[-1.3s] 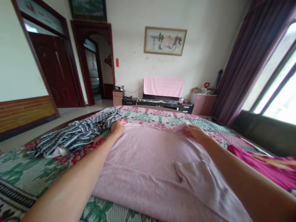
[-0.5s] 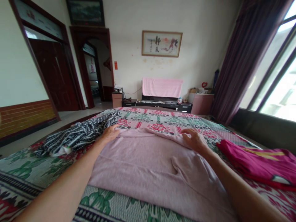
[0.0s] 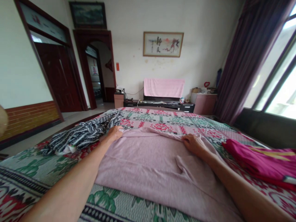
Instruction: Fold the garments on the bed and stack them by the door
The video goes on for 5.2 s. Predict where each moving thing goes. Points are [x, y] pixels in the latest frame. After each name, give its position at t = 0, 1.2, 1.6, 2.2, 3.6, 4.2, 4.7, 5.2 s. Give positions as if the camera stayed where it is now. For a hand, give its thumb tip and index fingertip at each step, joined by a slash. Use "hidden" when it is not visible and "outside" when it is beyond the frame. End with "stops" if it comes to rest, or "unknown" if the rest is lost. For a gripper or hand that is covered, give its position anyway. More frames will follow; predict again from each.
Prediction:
left hand: [120, 134]/[123, 129] [118, 139]/[122, 138] [116, 126]/[118, 126] unknown
right hand: [184, 140]/[182, 141] [187, 142]/[182, 140] [185, 138]/[181, 137] [186, 136]/[182, 137] [191, 137]/[186, 135] [196, 137]/[190, 138] [196, 133]/[188, 132] [177, 144]/[170, 144]

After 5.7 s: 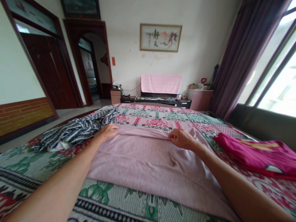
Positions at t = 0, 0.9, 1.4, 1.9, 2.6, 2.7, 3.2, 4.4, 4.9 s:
left hand: [115, 131]/[118, 129] [108, 128]/[112, 127] [110, 127]/[114, 126] [153, 138]/[157, 139] [157, 141]/[160, 141] [157, 141]/[160, 141] [157, 141]/[160, 142] [157, 141]/[160, 142] [155, 138]/[156, 140]
right hand: [173, 138]/[170, 140] [172, 136]/[167, 137] [187, 124]/[182, 124] [185, 136]/[181, 135] [189, 130]/[188, 132] [194, 128]/[193, 130] [194, 136]/[193, 133] [196, 146]/[204, 148] [172, 142]/[171, 138]

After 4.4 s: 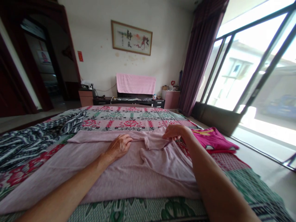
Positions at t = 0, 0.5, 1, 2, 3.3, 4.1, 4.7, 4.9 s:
left hand: [130, 142]/[133, 142] [127, 140]/[129, 141] [123, 137]/[122, 141] [120, 139]/[120, 137] stops
right hand: [163, 140]/[169, 141] [143, 141]/[143, 137] [145, 136]/[145, 139] [164, 127]/[165, 128] [157, 130]/[155, 131] [165, 124]/[162, 123] [165, 129]/[162, 130] unknown

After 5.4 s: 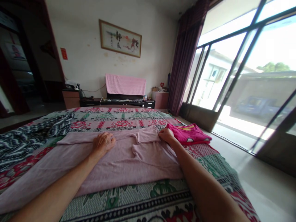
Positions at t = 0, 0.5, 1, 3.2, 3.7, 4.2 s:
left hand: [113, 138]/[112, 137] [113, 138]/[112, 136] [113, 138]/[112, 136] [137, 140]/[136, 144] [133, 139]/[132, 143] [130, 139]/[130, 141]

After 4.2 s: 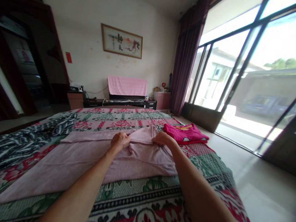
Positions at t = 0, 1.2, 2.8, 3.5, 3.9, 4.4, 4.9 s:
left hand: [127, 139]/[128, 141] [132, 133]/[134, 134] [137, 142]/[140, 141] [136, 139]/[135, 143] [137, 141]/[133, 145] [137, 140]/[133, 144] unknown
right hand: [155, 140]/[156, 142] [157, 131]/[153, 129] [157, 132]/[153, 129] [157, 132]/[155, 131] [159, 130]/[156, 128] [157, 129]/[152, 128] [157, 132]/[153, 131]

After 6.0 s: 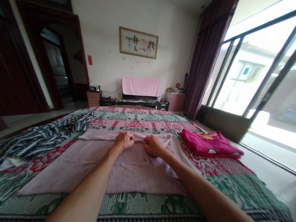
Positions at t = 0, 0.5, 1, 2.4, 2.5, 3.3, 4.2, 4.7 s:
left hand: [131, 140]/[134, 141] [96, 134]/[95, 135] [85, 135]/[86, 136] [108, 134]/[106, 134] [107, 130]/[107, 134] [114, 132]/[115, 131] [125, 136]/[123, 133] [152, 160]/[153, 151]
right hand: [146, 145]/[145, 144] [144, 142]/[144, 144] [145, 139]/[143, 141] [145, 147]/[143, 140] [145, 146]/[143, 140] [144, 146]/[142, 140] [167, 135]/[164, 133] [169, 136]/[164, 135]

